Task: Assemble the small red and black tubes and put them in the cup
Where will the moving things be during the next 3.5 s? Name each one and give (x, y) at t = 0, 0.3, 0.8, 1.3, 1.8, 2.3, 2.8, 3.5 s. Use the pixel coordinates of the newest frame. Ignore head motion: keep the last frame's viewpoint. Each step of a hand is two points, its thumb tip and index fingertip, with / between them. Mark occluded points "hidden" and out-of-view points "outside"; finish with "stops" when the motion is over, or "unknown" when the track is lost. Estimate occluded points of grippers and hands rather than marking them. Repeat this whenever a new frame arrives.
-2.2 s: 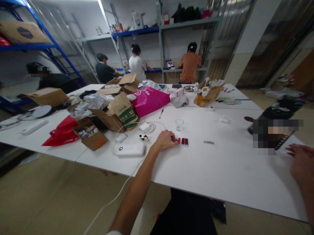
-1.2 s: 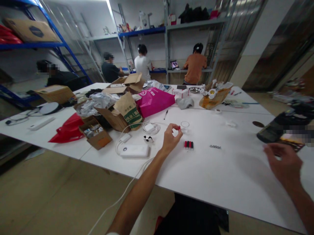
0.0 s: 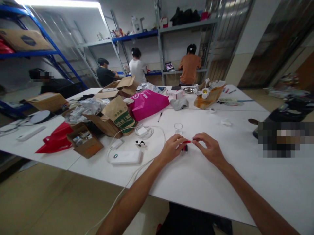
right hand: (194, 143)/(193, 140) (192, 144)/(191, 141) (192, 144)/(191, 142) (192, 144)/(191, 143) (192, 145)/(191, 144) (193, 143)/(195, 150) (191, 141)/(198, 151) (194, 144)/(194, 149)

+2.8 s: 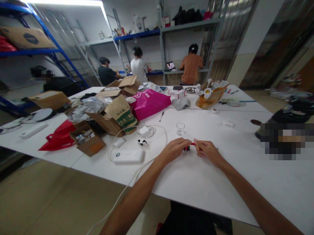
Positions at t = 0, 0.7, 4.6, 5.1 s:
small red tube: (193, 144) (192, 144) (180, 127) (180, 127)
small red tube: hidden hidden (175, 147) (178, 134)
left hand: (184, 146)/(192, 145) (189, 145)/(192, 146) (185, 149)/(184, 149) (180, 137)/(180, 137)

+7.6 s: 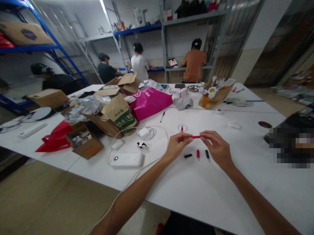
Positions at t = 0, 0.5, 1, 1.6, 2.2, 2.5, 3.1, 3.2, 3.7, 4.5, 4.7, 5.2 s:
small red tube: (196, 137) (195, 137) (195, 138) (197, 139) (197, 139) (204, 131) (186, 127) (185, 126) hidden hidden hidden hidden
small black tube: (188, 155) (188, 155) (188, 155) (188, 155) (188, 155) (188, 155) (183, 148) (182, 147) (178, 140) (189, 137) (189, 137) (193, 136)
tiny silver cap: hidden hidden hidden hidden hidden hidden hidden hidden hidden (217, 152) (212, 146) (206, 135)
left hand: (194, 139)/(193, 137) (194, 139)/(193, 137) (194, 139)/(194, 138) (194, 139)/(194, 137) (194, 140)/(194, 138) (190, 135)/(190, 133) (192, 157)/(189, 155) (192, 155)/(189, 154) (187, 135)/(185, 139) (190, 135)/(188, 133) (190, 135)/(189, 134) (193, 140)/(191, 137)
right hand: (203, 139)/(200, 136) (201, 141)/(199, 139) (201, 141)/(199, 140) (202, 139)/(201, 144) (202, 140)/(202, 143) (210, 136)/(210, 134) (191, 126)/(191, 126) (188, 124)/(188, 124) (198, 129)/(198, 128) (215, 154)/(217, 153) (212, 146)/(214, 145) (206, 137)/(207, 135)

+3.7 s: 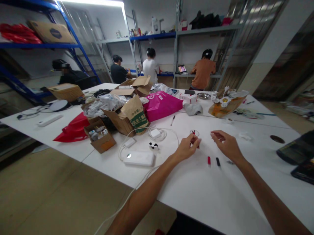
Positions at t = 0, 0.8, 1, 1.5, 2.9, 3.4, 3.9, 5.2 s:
small black tube: (192, 144) (202, 142) (202, 142) (205, 141) (207, 145) (208, 146) (207, 145) (202, 133)
tiny silver cap: hidden (229, 161) (225, 153) (219, 142) hidden hidden hidden hidden
left hand: (202, 140)/(199, 143) (205, 140)/(201, 139) (205, 141)/(202, 139) (206, 145)/(204, 142) (206, 147)/(206, 144) (209, 147)/(209, 145) (208, 147)/(207, 144) (192, 132)/(192, 133)
right hand: (211, 135)/(211, 134) (228, 162)/(228, 161) (226, 154)/(226, 153) (221, 145)/(220, 142) (214, 149)/(212, 146) (216, 147)/(212, 151) (214, 149)/(212, 149) (208, 134)/(208, 135)

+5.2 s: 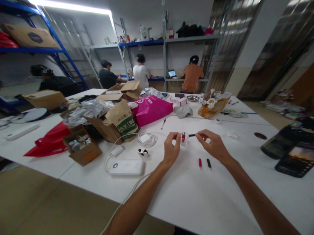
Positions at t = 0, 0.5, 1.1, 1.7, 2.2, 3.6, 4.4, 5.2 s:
small black tube: (192, 135) (184, 136) (184, 136) hidden hidden hidden hidden hidden
small red tube: (200, 163) (200, 163) (200, 163) (200, 162) (199, 162) (196, 145) (200, 149) (199, 150)
tiny silver cap: hidden hidden hidden (221, 162) (217, 147) (213, 147) hidden hidden
left hand: (181, 135)/(182, 136) (175, 132)/(177, 135) (181, 134)/(182, 137) (206, 159)/(198, 158) (201, 165)/(197, 163) (199, 147)/(196, 146) (200, 150)/(199, 150) (201, 151)/(200, 151)
right hand: (197, 136)/(197, 137) (190, 131)/(196, 136) (225, 145)/(227, 153) (220, 162)/(222, 161) (218, 148)/(219, 148) (215, 148)/(215, 147) (208, 152)/(206, 150) (207, 153)/(205, 152)

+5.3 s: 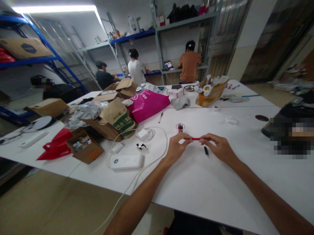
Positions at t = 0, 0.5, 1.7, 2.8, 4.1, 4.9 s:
small red tube: (195, 139) (196, 138) (196, 140) (196, 138) (181, 128) hidden
left hand: (194, 139)/(193, 140) (194, 139)/(194, 139) (195, 140)/(195, 139) (195, 140)/(195, 139) (168, 125)/(172, 128) (210, 160)/(207, 154)
right hand: (201, 141)/(200, 140) (201, 141)/(200, 140) (202, 138)/(201, 145) (201, 139)/(201, 141) (182, 125)/(185, 125) (216, 144)/(218, 145)

